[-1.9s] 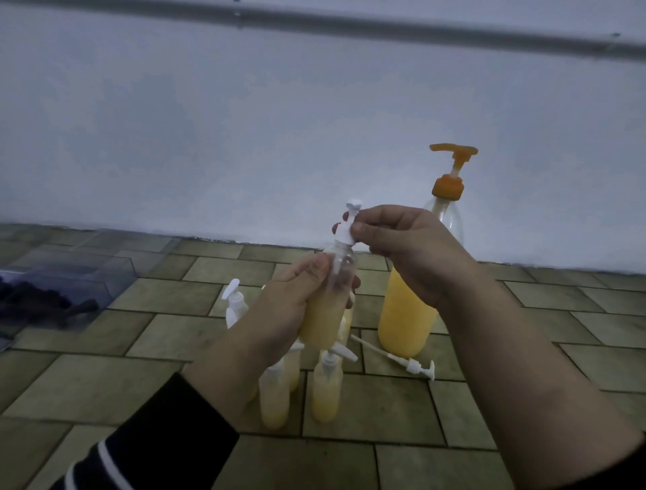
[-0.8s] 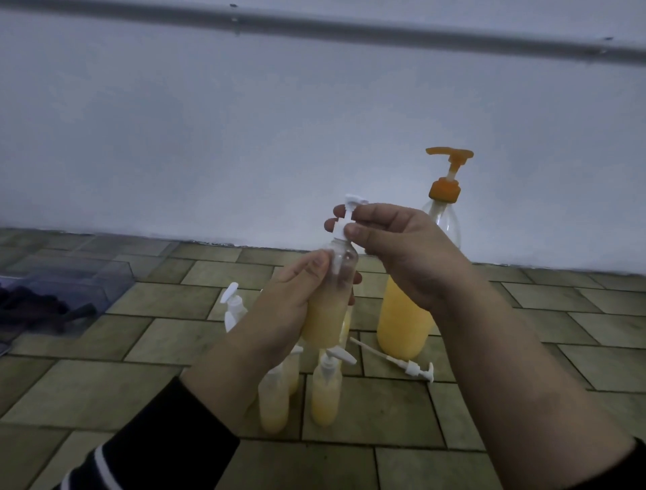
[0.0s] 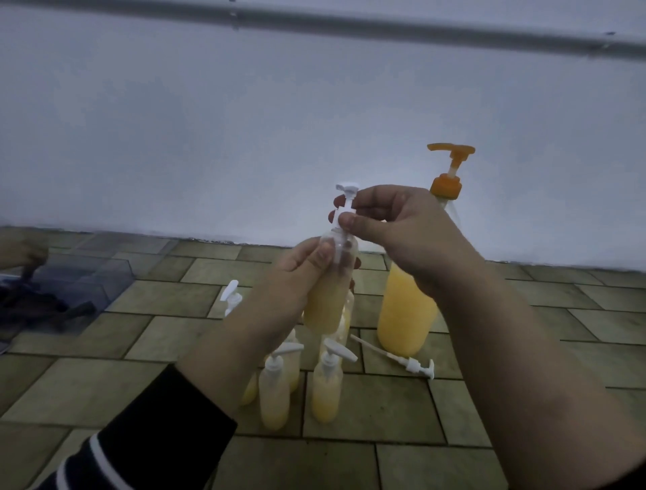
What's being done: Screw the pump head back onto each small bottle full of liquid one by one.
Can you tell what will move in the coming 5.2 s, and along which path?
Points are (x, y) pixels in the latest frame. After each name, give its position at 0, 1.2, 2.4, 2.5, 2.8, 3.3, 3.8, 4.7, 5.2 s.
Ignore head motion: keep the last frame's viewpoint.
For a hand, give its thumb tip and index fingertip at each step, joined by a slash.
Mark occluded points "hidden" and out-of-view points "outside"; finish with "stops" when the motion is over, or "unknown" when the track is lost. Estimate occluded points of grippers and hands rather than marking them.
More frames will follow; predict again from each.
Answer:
small pump bottle of yellow liquid: (329, 285) (316, 260) (317, 334) (317, 334) (317, 334) (317, 334) (317, 334) hidden hidden
small pump bottle of yellow liquid: (346, 313) (346, 313) (346, 313) (346, 313) (362, 305) (362, 316) (372, 276) (313, 308) (311, 325)
white pump head with tube: (409, 364) (409, 364) (409, 364) (414, 359) (411, 360) (413, 361) (409, 361) (473, 247) (425, 228)
left hand: (332, 239)/(356, 245) (338, 241)/(324, 229) (312, 306)/(337, 293) (318, 280)/(343, 276) (346, 298)/(354, 279) (352, 305)/(345, 290) (359, 276)/(357, 260) (322, 282)/(321, 263) (340, 302)/(340, 269)
right hand: (339, 215)/(336, 202) (410, 230)/(412, 207) (420, 361)/(418, 344) (416, 362)/(413, 344) (408, 365)/(403, 350) (408, 365)/(404, 351) (411, 361)/(405, 352) (478, 243)/(471, 228) (427, 218)/(424, 197)

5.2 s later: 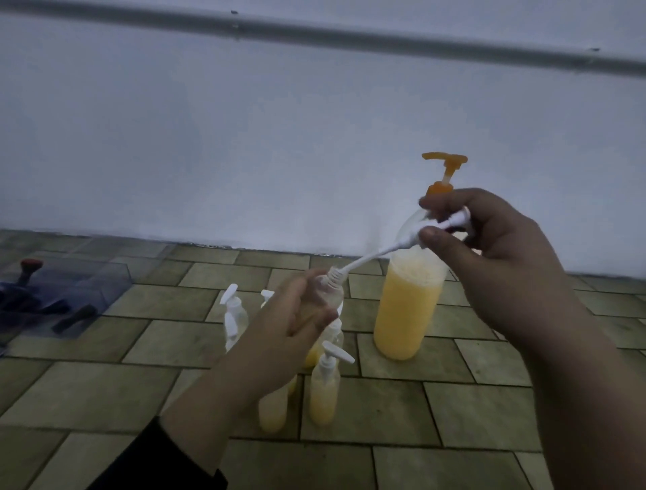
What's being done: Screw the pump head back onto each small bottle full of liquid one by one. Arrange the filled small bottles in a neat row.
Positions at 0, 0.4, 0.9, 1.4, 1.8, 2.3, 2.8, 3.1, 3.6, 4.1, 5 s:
small pump bottle of yellow liquid: (319, 315) (321, 316) (328, 321) (336, 328) (335, 325) (334, 327) (339, 326) (342, 323) (352, 316) (387, 292) (354, 332)
white pump head with tube: (418, 233) (340, 249) (346, 253) (354, 260) (348, 255) (347, 255) (352, 252) (360, 257) (370, 256) (397, 252) (360, 306)
left hand: (338, 305)/(338, 273) (344, 301)/(339, 271) (343, 304)/(344, 274) (349, 308)/(360, 291) (362, 304)/(360, 290) (351, 306)/(359, 292) (349, 305)/(356, 287) (359, 301)/(360, 280) (365, 298)/(367, 272) (289, 273)/(294, 248) (212, 344)/(207, 323)
right hand: (422, 225)/(418, 204) (335, 237)/(335, 239) (343, 263)/(343, 248) (354, 251)/(345, 251) (354, 257)/(337, 247) (347, 257)/(342, 239) (345, 257)/(335, 241) (348, 262)/(341, 245) (354, 261)/(347, 244) (384, 254)/(379, 240) (353, 321)/(360, 297)

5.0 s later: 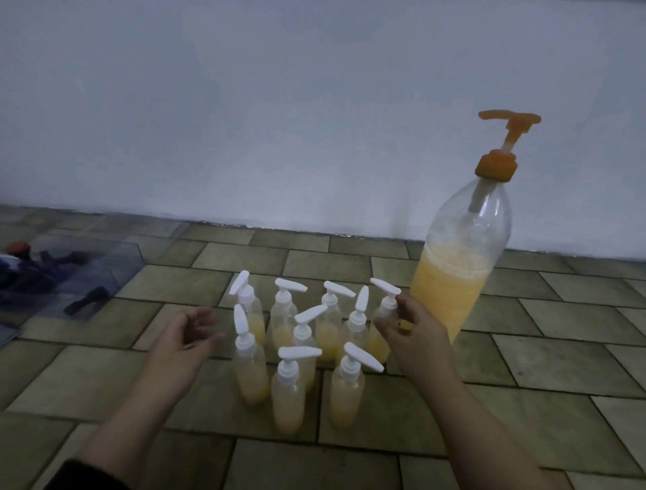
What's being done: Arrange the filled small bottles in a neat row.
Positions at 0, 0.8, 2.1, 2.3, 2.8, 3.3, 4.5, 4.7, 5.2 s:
small pump bottle of yellow liquid: (382, 331) (358, 290) (308, 266) stops
small pump bottle of yellow liquid: (251, 317) (249, 296) (282, 267) stops
small pump bottle of yellow liquid: (284, 323) (284, 323) (284, 323) (284, 323) (284, 323) (273, 319) (251, 278) stops
small pump bottle of yellow liquid: (353, 338) (353, 338) (353, 338) (353, 338) (353, 338) (353, 335) (345, 279) stops
white pump head with tube: (389, 301) (378, 287) (315, 258) stops
left hand: (222, 336)/(217, 311) (250, 322)/(251, 298) (286, 288)/(289, 272) (273, 295)/(278, 268) (270, 339)/(282, 310) (275, 336)/(281, 314) (257, 286)/(253, 269) (256, 279)/(254, 267) (242, 302)/(232, 274)
right hand: (378, 315)/(388, 288) (368, 324)/(372, 301) (316, 295)/(314, 275) (336, 299)/(334, 268) (362, 371)/(355, 325) (344, 362)/(348, 334) (338, 295)/(343, 279) (338, 297)/(344, 281) (352, 308)/(359, 282)

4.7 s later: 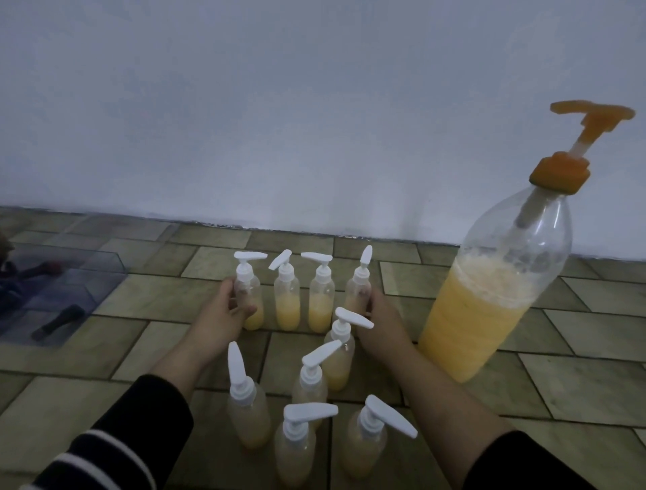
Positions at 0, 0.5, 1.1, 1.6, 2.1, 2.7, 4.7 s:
small pump bottle of yellow liquid: (339, 358) (339, 358) (339, 358) (337, 357) (319, 331) (282, 331) (281, 329)
small pump bottle of yellow liquid: (249, 414) (249, 414) (249, 414) (250, 413) (232, 348) (238, 331) (239, 332)
small pump bottle of yellow liquid: (311, 393) (311, 393) (311, 393) (311, 393) (311, 393) (311, 393) (321, 368)
small pump bottle of yellow liquid: (364, 443) (364, 443) (364, 443) (364, 443) (364, 443) (364, 443) (380, 408)
left hand: (255, 295)/(252, 281) (239, 321)/(227, 288) (245, 468)/(244, 360) (264, 450)/(254, 380) (247, 360)/(231, 329) (247, 349)/(232, 317) (313, 393)/(326, 365)
right hand: (348, 313)/(354, 294) (364, 326)/(370, 296) (366, 380)/(355, 334) (336, 377)/(329, 336) (316, 347)/(309, 326) (281, 348)/(276, 322) (364, 441)/(381, 388)

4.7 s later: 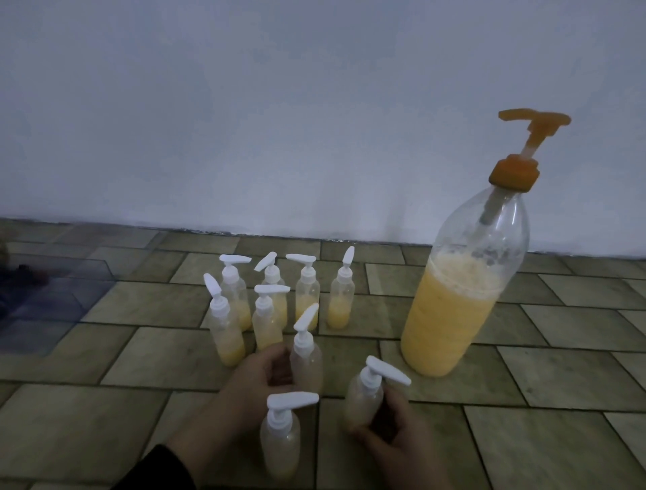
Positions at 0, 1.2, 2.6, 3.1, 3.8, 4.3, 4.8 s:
small pump bottle of yellow liquid: (306, 364) (308, 337) (318, 358) stops
small pump bottle of yellow liquid: (363, 400) (346, 334) (356, 352) stops
small pump bottle of yellow liquid: (281, 445) (281, 445) (282, 443) (285, 437) (279, 391) (286, 387) (297, 399)
left hand: (299, 389)/(311, 361) (315, 357)/(301, 326) (300, 475)/(289, 410) (293, 471)/(287, 419) (284, 403)/(282, 369) (291, 412)/(283, 361) (358, 448)/(355, 403)
right hand: (349, 434)/(364, 381) (337, 353)/(346, 323) (382, 411)/(381, 377) (402, 444)/(403, 411) (413, 457)/(414, 427) (447, 408)/(466, 378) (426, 357)/(460, 304)

